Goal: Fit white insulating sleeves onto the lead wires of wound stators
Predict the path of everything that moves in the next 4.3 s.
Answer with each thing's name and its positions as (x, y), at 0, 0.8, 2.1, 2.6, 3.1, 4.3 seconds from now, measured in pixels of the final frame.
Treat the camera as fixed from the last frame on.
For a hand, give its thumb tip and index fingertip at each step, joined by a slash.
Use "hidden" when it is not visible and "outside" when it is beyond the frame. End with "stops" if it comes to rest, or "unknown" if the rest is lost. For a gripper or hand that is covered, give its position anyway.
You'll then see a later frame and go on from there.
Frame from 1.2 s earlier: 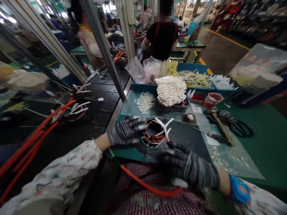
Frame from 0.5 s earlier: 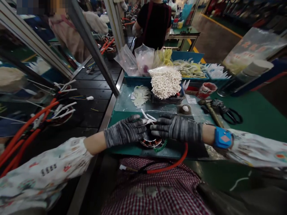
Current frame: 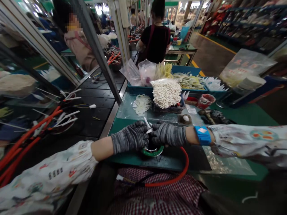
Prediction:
wound stator with orange cable: (152, 142) (153, 143) (151, 142) (151, 142) (153, 143) (157, 155)
curved green circuit board: (153, 153) (171, 160) (173, 136) (176, 136) (177, 136) hidden
curved pale insulating strip: hidden hidden hidden (134, 104) (151, 159) (152, 154)
left hand: (147, 142)/(147, 142) (153, 139)/(161, 136) (140, 108)/(138, 108) (135, 103)/(135, 104) (150, 154)/(156, 149) (153, 173)/(159, 140)

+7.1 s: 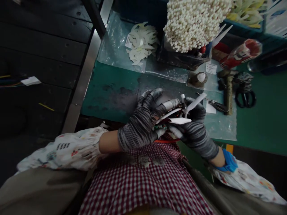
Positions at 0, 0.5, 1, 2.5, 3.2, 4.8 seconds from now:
wound stator with orange cable: (170, 121) (156, 111) (141, 96) (144, 96) (142, 98) (141, 96)
left hand: (166, 130)/(179, 102) (156, 120)/(159, 94) (135, 101)/(146, 97) (149, 113)/(144, 110) (147, 112)/(147, 109) (132, 105)/(141, 104)

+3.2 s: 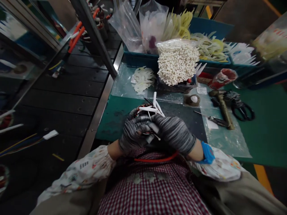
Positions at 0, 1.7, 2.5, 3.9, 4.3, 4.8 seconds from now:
curved green circuit board: hidden (148, 129) (156, 127) (156, 124) (157, 124) hidden
white cable tie: hidden hidden (167, 118) (164, 109) stops
white cable tie: hidden hidden hidden (159, 145) (150, 121) (147, 128)
left hand: (153, 133)/(153, 130) (139, 127)/(147, 126) (149, 133)/(146, 130) (149, 134)/(146, 130) (149, 134)/(148, 127) (150, 133)/(149, 127)

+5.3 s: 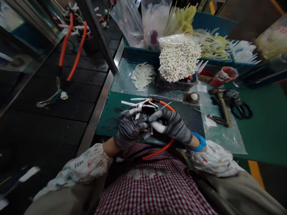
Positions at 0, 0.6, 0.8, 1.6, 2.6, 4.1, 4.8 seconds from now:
wound stator with orange cable: (147, 118) (143, 118) (144, 117) (147, 115) (147, 133) (164, 124) (164, 118)
curved green circuit board: hidden hidden (151, 125) (153, 121) (153, 138) (167, 128) (167, 122)
small white glue bottle: (194, 96) (194, 96) (194, 96) (194, 86) (157, 147) (179, 133) (192, 125)
white cable tie: (166, 105) (160, 106) (172, 103) (160, 105) (169, 147) hidden (176, 124)
white cable tie: (150, 128) (152, 123) (152, 121) (149, 130) (149, 158) (170, 149) (173, 142)
left hand: (148, 130)/(146, 124) (146, 128)/(146, 125) (146, 130)/(146, 129) (142, 107)/(140, 105) (142, 137)/(147, 124) (177, 112)/(173, 110) (179, 102)/(173, 100)
right hand: (152, 122)/(150, 122) (140, 124)/(139, 124) (158, 108)/(154, 108) (193, 90)/(193, 92) (155, 152)/(150, 141) (174, 132)/(175, 133) (189, 125)/(186, 121)

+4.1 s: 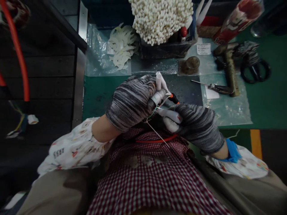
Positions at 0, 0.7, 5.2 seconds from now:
wound stator with orange cable: (150, 107) (150, 100) (2, 48)
curved green circuit board: (154, 112) (155, 104) hidden
small white glue bottle: (170, 115) (185, 102) (191, 63)
white cable tie: (158, 134) (162, 125) hidden
left hand: (163, 90)/(160, 87) (166, 75)/(160, 74) (3, 83)/outside
right hand: (164, 114)/(167, 115) (181, 103)/(179, 99) unknown

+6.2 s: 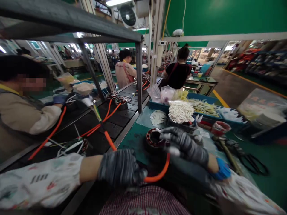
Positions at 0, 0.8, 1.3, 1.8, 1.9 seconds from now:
right hand: (166, 147)/(158, 140) (179, 155)/(172, 152) (158, 143)/(151, 137) (160, 153)/(157, 149) (162, 150)/(157, 147)

